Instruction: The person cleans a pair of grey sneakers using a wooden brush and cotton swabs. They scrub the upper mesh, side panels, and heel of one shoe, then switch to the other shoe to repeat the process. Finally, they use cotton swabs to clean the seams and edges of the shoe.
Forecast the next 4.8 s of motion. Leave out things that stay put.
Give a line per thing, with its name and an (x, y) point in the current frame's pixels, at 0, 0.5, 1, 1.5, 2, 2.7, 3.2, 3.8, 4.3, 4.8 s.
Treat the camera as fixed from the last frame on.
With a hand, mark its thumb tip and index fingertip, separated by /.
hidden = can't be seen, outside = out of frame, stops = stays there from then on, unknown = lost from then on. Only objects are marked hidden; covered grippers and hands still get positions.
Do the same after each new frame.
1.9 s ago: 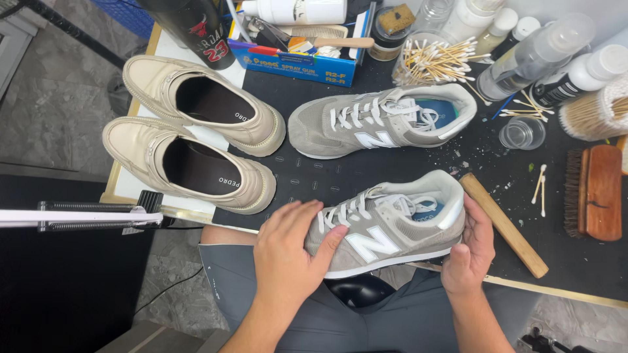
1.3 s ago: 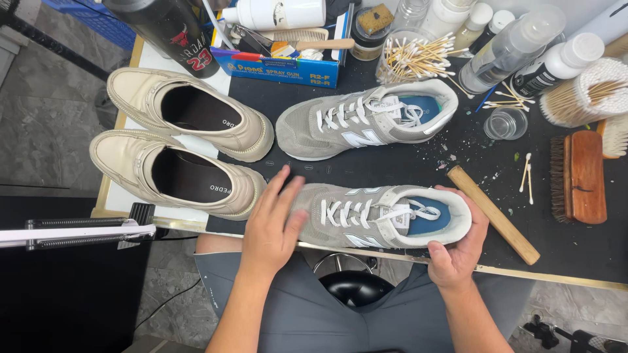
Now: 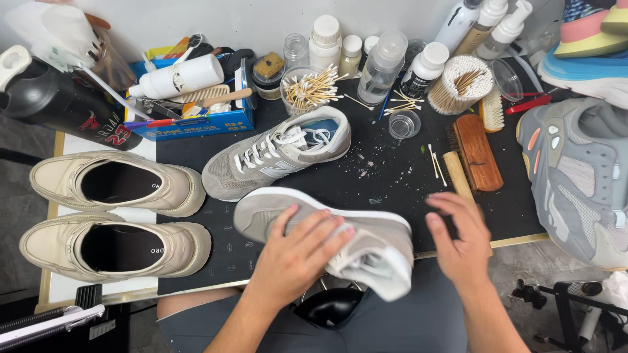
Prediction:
grey New Balance sneaker: (329, 238) (351, 222) (341, 223) (322, 236) (319, 242) (291, 237) (298, 223) stops
bunch of cotton swabs: hidden hidden hidden hidden hidden hidden hidden (459, 75) (475, 72) (501, 64)
left hand: (332, 264)/(350, 230) (306, 244)/(301, 240) (320, 286)/(294, 258) (282, 303)/(265, 273) (277, 301)/(260, 272) (255, 256)/(241, 249) (252, 216)/(250, 211) stops
right hand: (430, 216)/(432, 201) (387, 245)/(367, 202) (351, 269)/(352, 221) (343, 258)/(403, 182) (390, 221)/(399, 183) (379, 177)/(379, 160) (437, 89)/(439, 81) (461, 82)/(463, 71) (487, 72)/(487, 66) (529, 66)/(528, 56)

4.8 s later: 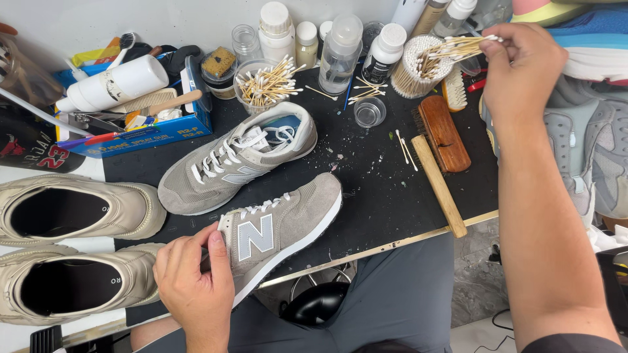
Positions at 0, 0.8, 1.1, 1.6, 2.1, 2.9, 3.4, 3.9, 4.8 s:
bunch of cotton swabs: (463, 47) (389, 154) (385, 160) stops
single cotton swab: hidden hidden hidden (388, 120) (384, 116) (356, 203) (354, 203) (354, 210) (353, 220)
left hand: (218, 234)/(216, 227) (219, 235)/(217, 229) (218, 235)/(216, 229) (230, 237)/(221, 231) (251, 241)/(221, 234) (246, 241)/(218, 242) (248, 242)/(219, 243) stops
right hand: (491, 46)/(489, 35) (404, 155)/(405, 148) (406, 164)/(404, 153) (403, 128)/(406, 124) (393, 123)/(399, 119) (373, 209)/(378, 209) (371, 207)/(376, 210) (367, 212)/(377, 216) (361, 221)/(373, 227)

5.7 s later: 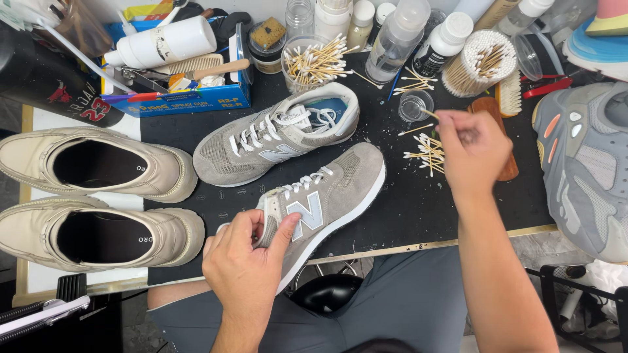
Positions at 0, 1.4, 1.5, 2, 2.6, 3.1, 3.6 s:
single cotton swab: (430, 114) (387, 205) (375, 217) (379, 212) (373, 225) (395, 206) (382, 218)
right hand: (444, 116)/(449, 123) (394, 213)/(410, 226) (390, 218)/(408, 231) (397, 212)/(411, 227) (390, 225)/(407, 234) (405, 217)/(415, 215) (397, 225)/(408, 224)

